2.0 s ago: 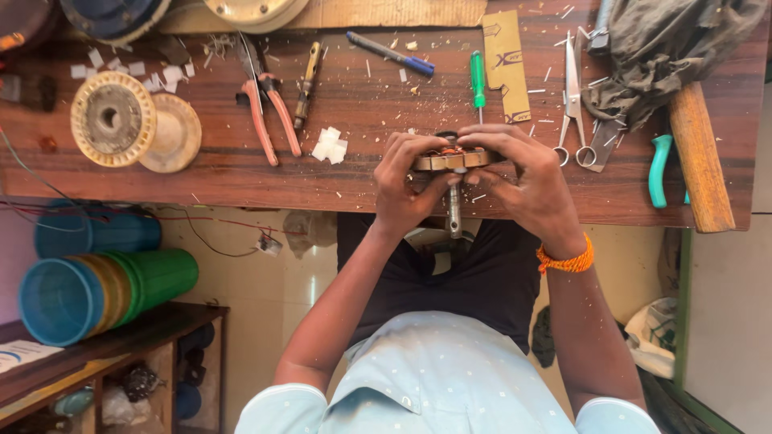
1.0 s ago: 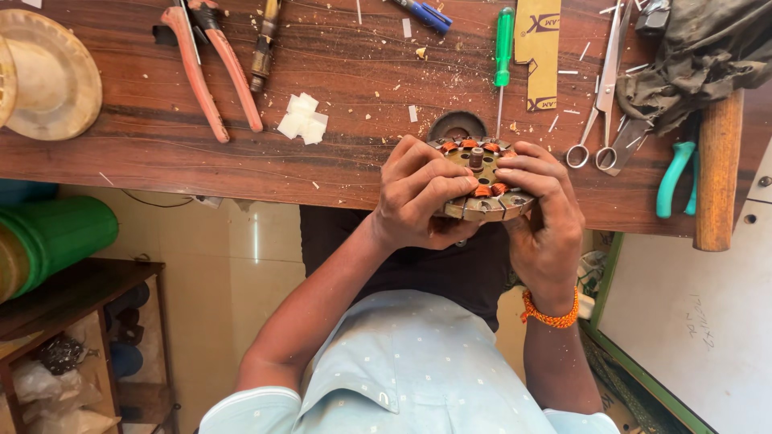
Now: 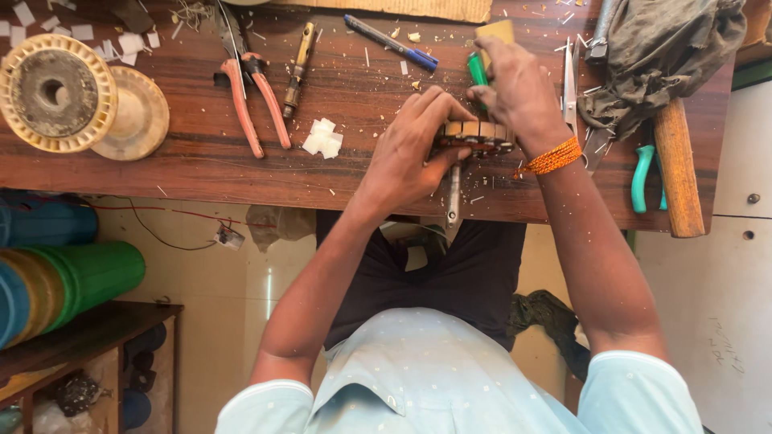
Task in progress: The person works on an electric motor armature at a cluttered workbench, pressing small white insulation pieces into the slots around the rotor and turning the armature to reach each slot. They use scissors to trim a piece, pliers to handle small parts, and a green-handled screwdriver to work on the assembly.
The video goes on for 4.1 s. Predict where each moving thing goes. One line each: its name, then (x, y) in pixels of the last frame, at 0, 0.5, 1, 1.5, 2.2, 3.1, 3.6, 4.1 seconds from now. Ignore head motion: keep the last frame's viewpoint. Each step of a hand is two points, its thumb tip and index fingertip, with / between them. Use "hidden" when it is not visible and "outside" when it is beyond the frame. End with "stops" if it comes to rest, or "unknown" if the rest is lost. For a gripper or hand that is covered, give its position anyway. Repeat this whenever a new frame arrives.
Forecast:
green-handled screwdriver: (479, 75) (654, 114) (565, 138) (541, 137) (585, 147) (572, 134) (552, 140) (547, 152)
printed tan cardboard strip: (496, 36) (502, 69) stops
left hand: (468, 154)/(465, 122) (466, 145)/(467, 115) (465, 150)/(468, 116) (461, 149)/(468, 111) (455, 150)/(463, 115) (465, 151)/(475, 116) (464, 148)/(477, 113) (474, 134)/(488, 95)
right hand: (469, 90)/(478, 34) (653, 109)/(758, 71) (537, 137)/(649, 100) (520, 138)/(597, 88) (569, 142)/(679, 100) (564, 132)/(649, 114) (533, 133)/(594, 121) (527, 143)/(601, 130)

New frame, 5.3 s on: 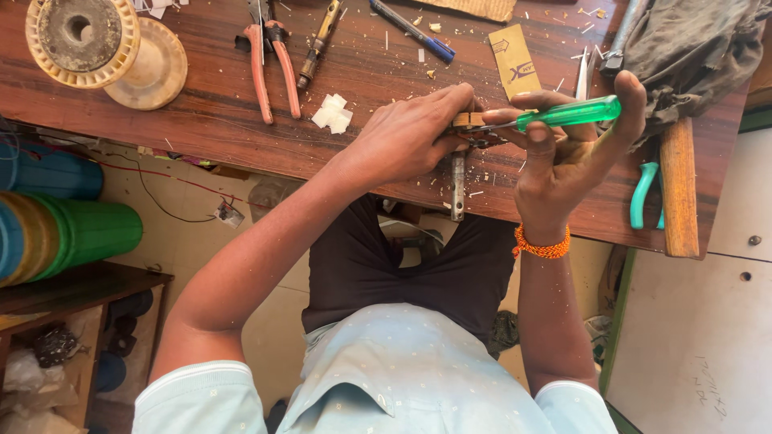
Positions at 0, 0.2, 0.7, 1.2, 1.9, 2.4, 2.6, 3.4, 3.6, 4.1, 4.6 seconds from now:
motor armature with shaft: (470, 128) (470, 128) (476, 125) (486, 120) (491, 116) (491, 116) (490, 118) (474, 108) (473, 108) (479, 109) (482, 131)
green-handled screwdriver: (555, 117) (545, 103) (522, 93) (537, 114) (543, 108) (583, 119) (614, 73) (516, 72) stops
left hand: (465, 146)/(463, 109) (470, 143)/(463, 105) (476, 134)/(467, 98) (487, 130)/(480, 92) (488, 129)/(485, 87) (488, 128)/(483, 89) (484, 130)/(482, 91) (466, 134)/(463, 89) (479, 129)/(479, 79) (477, 127)/(493, 90) (484, 142)/(493, 115)
right hand: (538, 118)/(626, 85) (521, 106)/(598, 64) (505, 100)/(547, 48) (518, 116)/(564, 87) (531, 108)/(574, 77) (567, 109)/(643, 68) (592, 78)/(654, 15) (491, 131)/(488, 109) (509, 128)/(495, 117) (507, 137)/(504, 127) (535, 173)/(524, 153)

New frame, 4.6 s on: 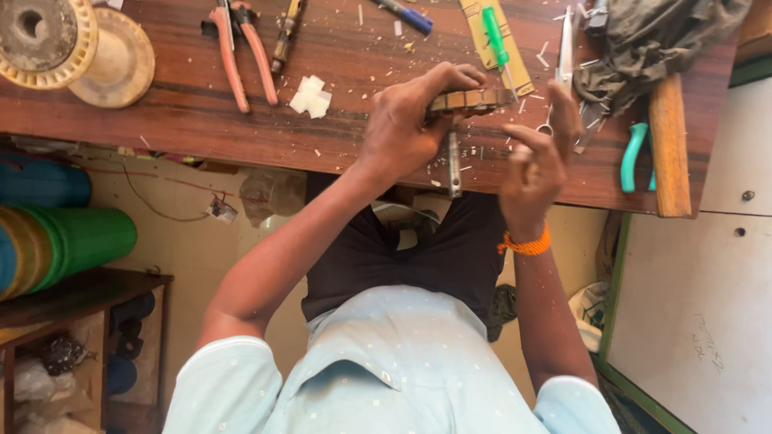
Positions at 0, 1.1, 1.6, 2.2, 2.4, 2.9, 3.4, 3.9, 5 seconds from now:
motor armature with shaft: (464, 104) (446, 109) stops
steel scissors: (566, 70) (566, 70) (557, 143) (590, 239) (456, 278) (386, 234) (395, 219) (409, 208) (417, 229)
small white insulation piece: hidden hidden hidden (282, 161) (345, 185) (392, 196) (387, 186) (364, 167) (400, 192)
left hand: (468, 115)/(474, 86) (317, 127)/(296, 95) (333, 174)/(296, 97) (277, 157)/(275, 147) (336, 182)/(340, 170) (386, 191)/(392, 188) (380, 180)/(386, 178) (358, 172)/(355, 144) (397, 183)/(401, 187)
right hand: (523, 144)/(511, 125) (565, 155)/(570, 151) (577, 191)/(597, 168) (579, 233)/(606, 209) (460, 281)/(464, 261) (393, 295)/(387, 261) (405, 281)/(399, 264) (400, 275)/(398, 239) (417, 283)/(410, 264)

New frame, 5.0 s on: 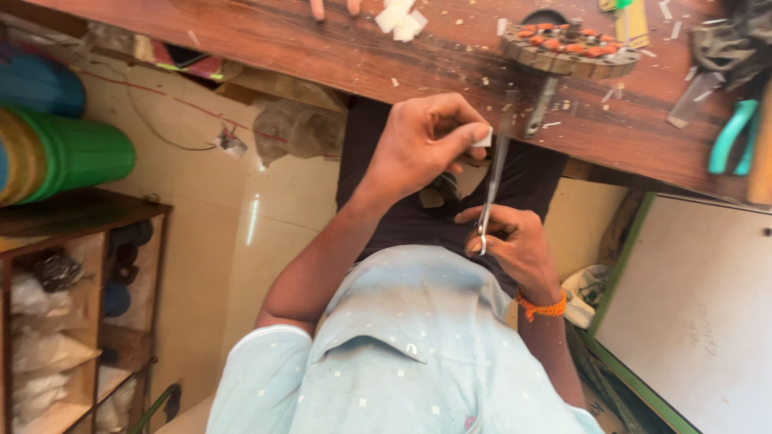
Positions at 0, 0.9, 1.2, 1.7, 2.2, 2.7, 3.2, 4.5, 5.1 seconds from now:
steel scissors: (495, 181) (730, 58) stops
small white insulation piece: (482, 137) (488, 174) (492, 178) (491, 167) (498, 136) (509, 147) (499, 152) (495, 150) (517, 186)
left hand: (483, 127)/(483, 132) (479, 171)/(482, 167) (487, 182)/(490, 173) (481, 159)/(485, 158) (488, 147)/(488, 135) (499, 151)/(507, 140) (486, 157)/(496, 147) (492, 151)/(495, 144) (516, 206)/(531, 178)
right hand: (466, 241)/(460, 220) (498, 180)/(501, 166) (499, 181)/(507, 175) (494, 167)/(506, 162) (503, 138)/(498, 136) (514, 147)/(523, 138) (507, 150)/(511, 139) (499, 151)/(500, 142) (520, 181)/(523, 175)

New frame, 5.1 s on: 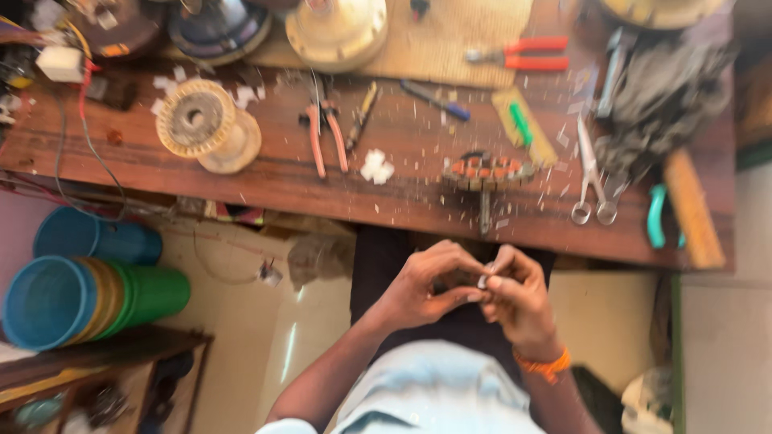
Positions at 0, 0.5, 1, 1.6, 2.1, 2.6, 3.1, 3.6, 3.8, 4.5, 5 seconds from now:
motor armature with shaft: (487, 172) (487, 172) (504, 180) (499, 173) (502, 167) (501, 160) (498, 164) (504, 170) (505, 169) (513, 168) (516, 167)
small white insulation piece: (484, 282) (471, 285) (546, 274) (521, 169) (517, 168) (509, 158) (514, 166) (512, 174) (512, 175) (519, 173) (520, 173)
left hand: (479, 297)/(485, 273) (471, 288)/(464, 286) (489, 205)/(507, 169) (502, 171)/(523, 116) (506, 170)/(513, 141) (508, 168)/(506, 138) (500, 174)/(494, 164) (506, 186)/(501, 154) (502, 186)/(498, 162) (514, 184)/(497, 170) (518, 184)/(500, 169)
right hand: (491, 279)/(494, 274) (478, 287)/(479, 285) (552, 276)/(548, 268) (530, 170)/(538, 163) (525, 169)/(525, 163) (519, 163)/(515, 153) (520, 167)/(524, 160) (524, 177)/(525, 174) (525, 182)/(522, 177) (535, 173)/(533, 173) (539, 177)/(531, 175)

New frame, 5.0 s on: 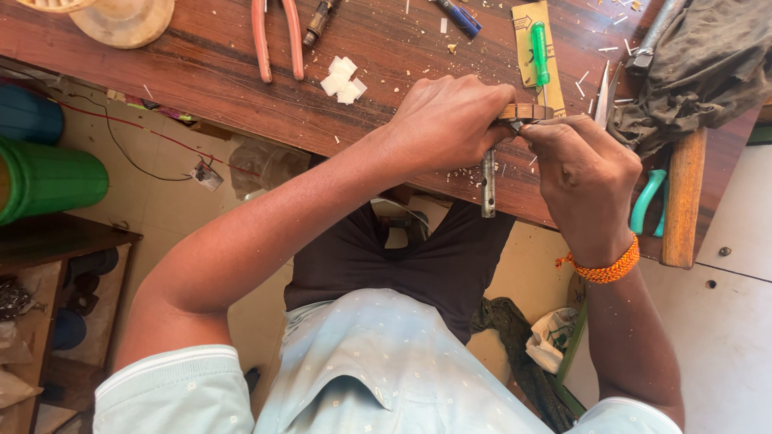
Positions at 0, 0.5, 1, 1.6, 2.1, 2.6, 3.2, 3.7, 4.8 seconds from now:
motor armature with shaft: (513, 117) (516, 110) (484, 142) (492, 141) (489, 148) (478, 161) (491, 148) (503, 115) (502, 113)
green-handled screwdriver: (540, 65) (540, 65) (540, 65) (540, 65) (540, 65) (540, 65) (540, 65) (609, 54) (597, 140)
small white insulation piece: (516, 125) (516, 116) (490, 151) (489, 150) hidden hidden hidden hidden hidden
left hand: (508, 136)/(492, 112) (506, 124)/(496, 108) (479, 168)/(504, 125) (482, 156)/(482, 116) (490, 156)/(479, 130) (477, 185)/(469, 155) (480, 171)/(492, 137) (498, 142)/(518, 88) (506, 127)/(506, 88)
right hand: (536, 136)/(530, 132) (523, 126)/(519, 118) (492, 152)/(521, 145) (486, 158)/(509, 110) (491, 154)/(506, 131) (485, 181)/(504, 149) (551, 139)/(543, 119) (578, 65)/outside (572, 130)/(644, 124)

